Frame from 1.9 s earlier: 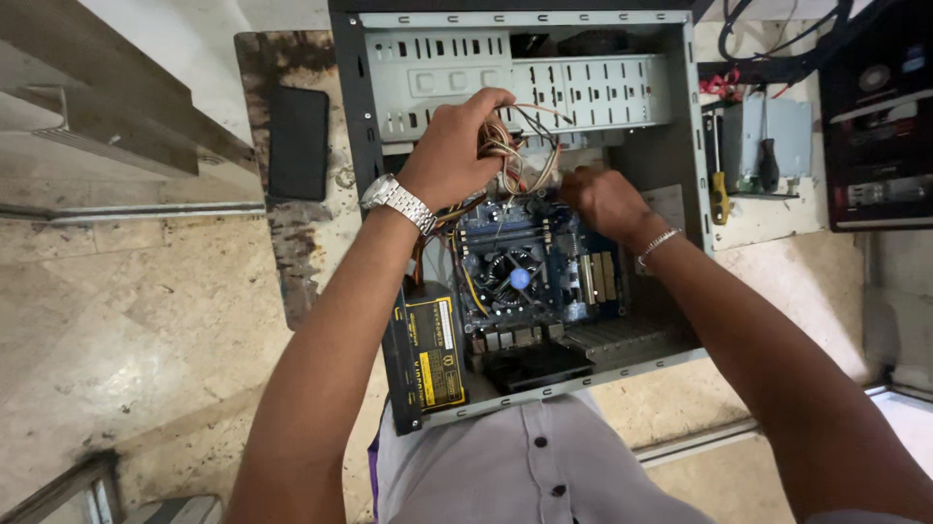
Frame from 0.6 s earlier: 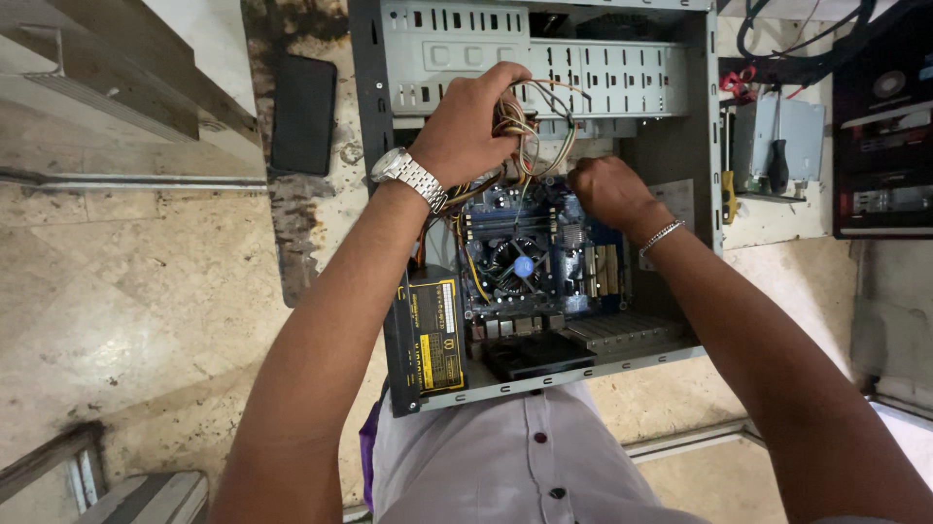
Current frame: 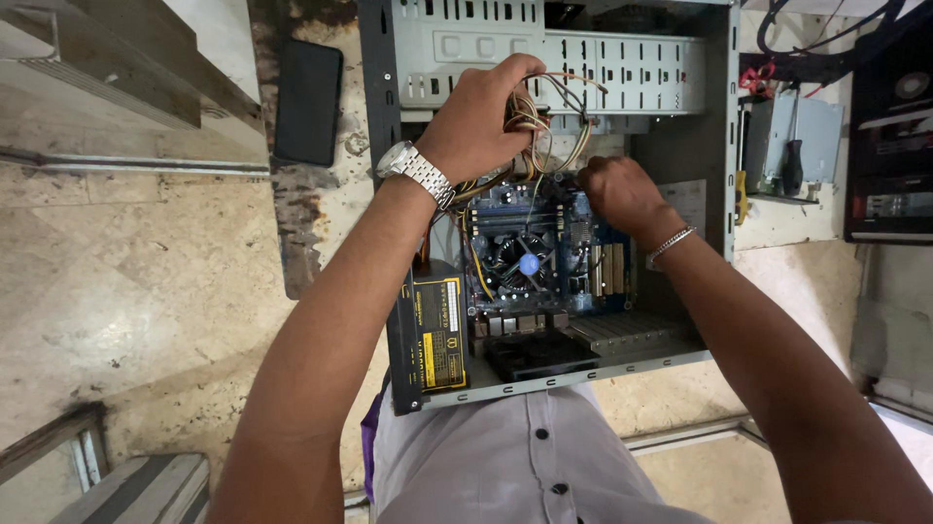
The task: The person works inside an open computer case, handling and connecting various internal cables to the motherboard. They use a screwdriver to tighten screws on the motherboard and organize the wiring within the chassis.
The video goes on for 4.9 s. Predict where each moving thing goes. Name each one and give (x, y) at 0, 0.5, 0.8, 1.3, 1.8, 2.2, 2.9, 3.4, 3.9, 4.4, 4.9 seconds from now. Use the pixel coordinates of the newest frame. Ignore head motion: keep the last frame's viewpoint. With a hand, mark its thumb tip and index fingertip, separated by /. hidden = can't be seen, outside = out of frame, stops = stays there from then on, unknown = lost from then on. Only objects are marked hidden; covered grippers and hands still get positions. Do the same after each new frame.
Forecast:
bundle of thin multicolored wires: (545, 127) (546, 126) (543, 120) (545, 127) (538, 130) (535, 133) (543, 159) (569, 181) (635, 203) (650, 201) (662, 188)
left hand: (534, 131)/(546, 77) (530, 132)/(547, 74) (525, 131)/(548, 69) (537, 138)/(553, 73) (544, 135)/(548, 70) (544, 141)/(542, 72) (547, 163)/(532, 99) (574, 213)/(550, 205) (639, 252)/(612, 213) (621, 221)/(618, 218) (621, 197)/(601, 177)
right hand: (581, 179)/(593, 197) (587, 190)/(583, 200) (581, 200)/(584, 204) (604, 252)/(598, 251) (574, 171)/(574, 171) (556, 144)/(549, 130) (544, 146)/(539, 133) (589, 232)/(564, 198) (668, 214)/(639, 202) (666, 218)/(663, 215) (723, 211)/(715, 194)

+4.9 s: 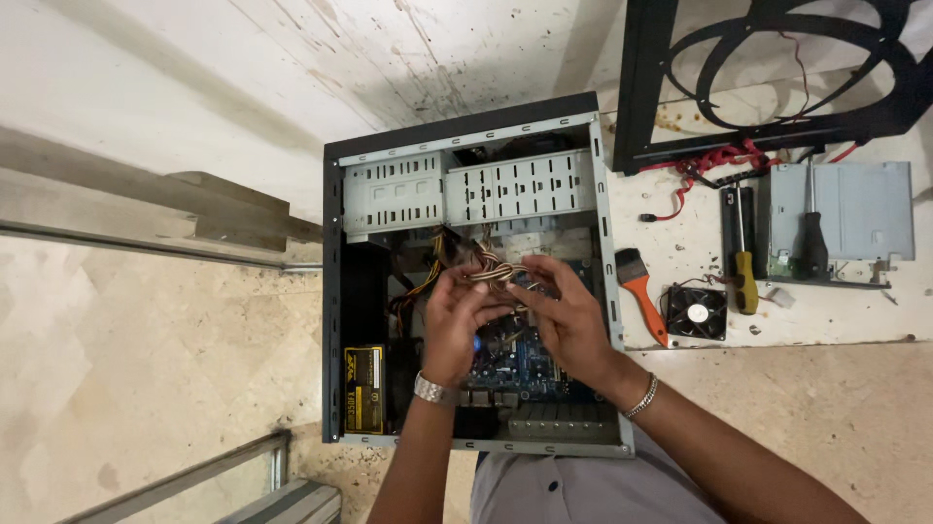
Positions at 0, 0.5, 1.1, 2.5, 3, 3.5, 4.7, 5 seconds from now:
bundle of thin multicolored wires: (499, 277) (501, 283) (482, 281) (490, 274) (508, 275) (474, 293) (462, 331) (479, 330)
left hand: (481, 284)/(477, 268) (482, 291)/(491, 295) (484, 289)/(478, 312) (478, 292)/(486, 288) (501, 300)/(512, 295) (433, 343)/(451, 350) (474, 339)/(483, 347) (483, 365)/(496, 353)
right hand: (538, 296)/(508, 281) (575, 254)/(536, 289) (510, 279)/(489, 272) (510, 271)/(504, 266) (525, 264)/(526, 251) (514, 296)/(519, 277) (484, 420)/(485, 427) (457, 331)/(471, 346)

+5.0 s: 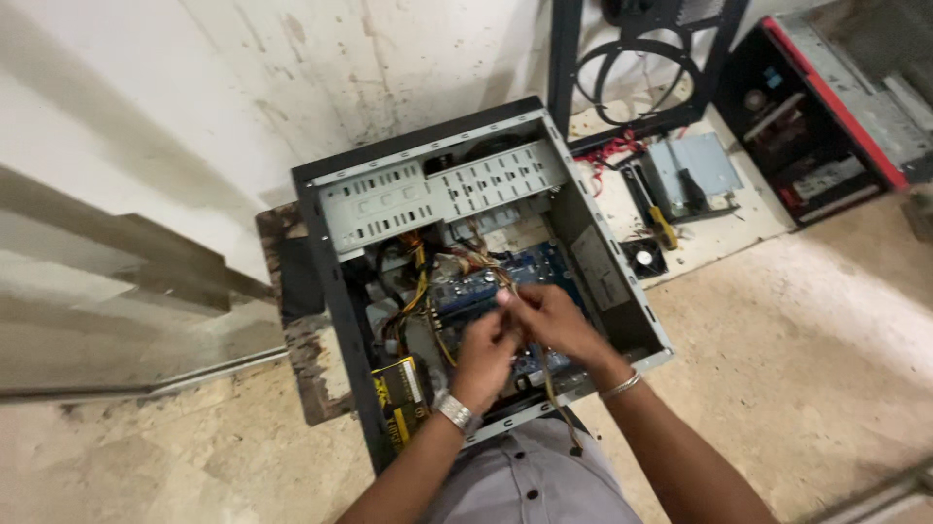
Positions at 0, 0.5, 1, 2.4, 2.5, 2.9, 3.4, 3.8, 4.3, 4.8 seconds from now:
bundle of thin multicolored wires: (513, 298) (515, 296) (506, 297) (485, 291) (481, 292) (491, 297) (500, 284) (495, 289) (489, 288) (486, 292)
left hand: (525, 331)/(529, 319) (502, 293)/(504, 308) (491, 298)/(503, 298) (488, 302)/(485, 300) (485, 301)/(483, 305) (490, 296)/(490, 303) (474, 316)/(482, 302) (498, 299)/(469, 287) (456, 318)/(448, 320) (445, 329)/(444, 327)
right hand: (501, 299)/(508, 318) (516, 300)/(512, 315) (547, 310)/(535, 313) (492, 308)/(488, 302) (492, 317)/(489, 310) (497, 326)/(496, 308) (527, 324)/(525, 297) (514, 324)/(511, 302) (542, 315)/(533, 304) (540, 322)/(527, 309)

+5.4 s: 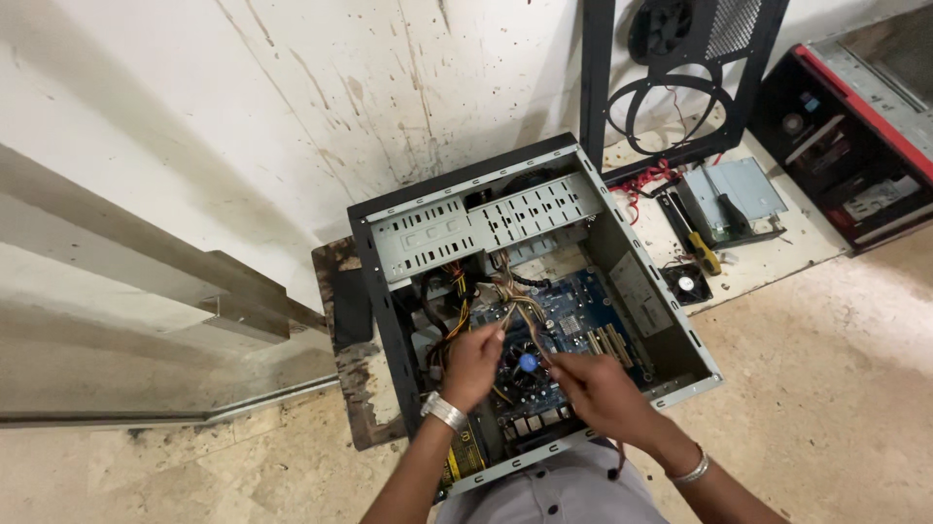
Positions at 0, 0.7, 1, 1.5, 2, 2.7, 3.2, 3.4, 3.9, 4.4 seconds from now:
bundle of thin multicolored wires: (520, 313) (523, 307) (528, 309) (530, 318) (527, 325) (534, 320) (537, 321) (541, 317) (560, 312) (580, 302)
left hand: (500, 333)/(513, 332) (529, 333)/(526, 356) (529, 337)/(546, 329) (539, 346)/(538, 327) (546, 356)/(544, 341) (546, 336)/(548, 307) (533, 327)/(531, 310) (516, 313)/(522, 303) (560, 322)/(551, 321) (594, 319)/(591, 313)
right hand: (552, 373)/(538, 374) (545, 348)/(537, 370) (539, 312)/(533, 300) (541, 325)/(541, 311) (535, 339)/(535, 330) (544, 317)/(545, 309) (524, 347)/(522, 325) (557, 334)/(552, 338) (567, 320)/(557, 331) (613, 312)/(594, 315)

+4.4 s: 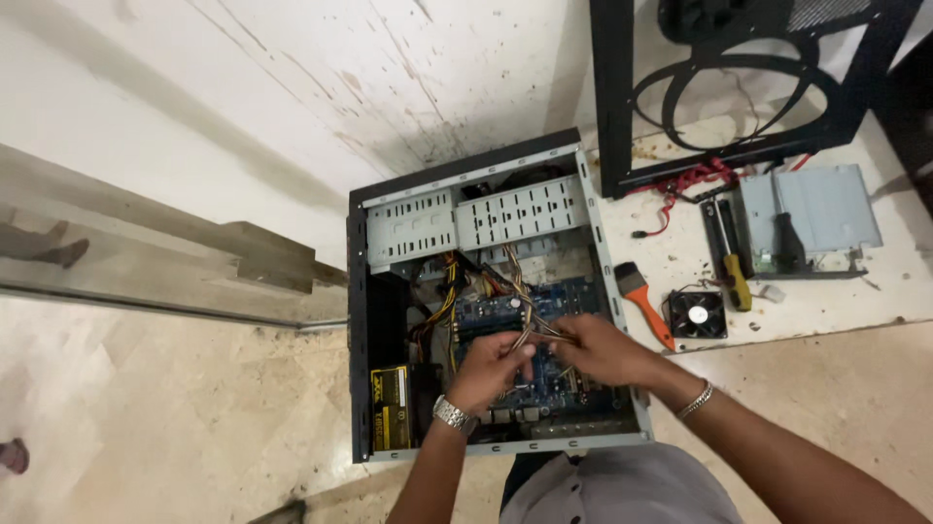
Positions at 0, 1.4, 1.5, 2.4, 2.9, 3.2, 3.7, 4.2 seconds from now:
left hand: (534, 346)/(541, 337) (559, 331)/(556, 327) (562, 335)/(559, 334) (546, 337)/(544, 317) (525, 342)/(543, 339) (539, 355)/(547, 325) (534, 354)/(536, 347) (543, 346)/(538, 340)
right hand: (559, 342)/(548, 339) (577, 338)/(588, 365) (564, 359)/(560, 368) (544, 333)/(542, 318) (541, 348)/(538, 340) (542, 352)/(532, 337) (548, 356)/(547, 351) (548, 350)/(542, 341)

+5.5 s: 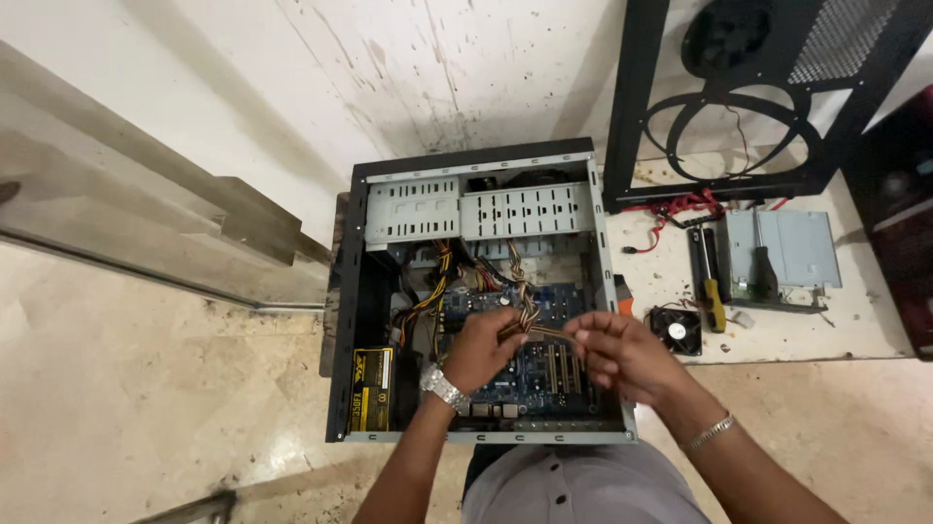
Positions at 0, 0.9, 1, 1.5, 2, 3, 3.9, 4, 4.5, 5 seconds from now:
bundle of thin multicolored wires: (528, 316) (515, 337) (515, 341) (516, 330) (509, 327) (497, 326) (493, 329) (500, 328) (510, 324) (511, 322)
left hand: (525, 337)/(528, 325) (524, 351)/(526, 343) (519, 351)/(517, 338) (522, 338)/(526, 337) (514, 333)/(517, 331) (505, 330)/(508, 321) (498, 335)/(500, 328) (500, 333)/(506, 326) (510, 339)/(517, 332) (511, 337)/(520, 331)
right hand: (582, 336)/(569, 326) (544, 426)/(537, 447) (535, 414)/(536, 439) (505, 395)/(507, 387) (545, 401)/(529, 390) (533, 392)/(511, 382) (538, 400)/(532, 392) (565, 387)/(566, 388) (560, 404)/(562, 405) (533, 399)/(534, 392)

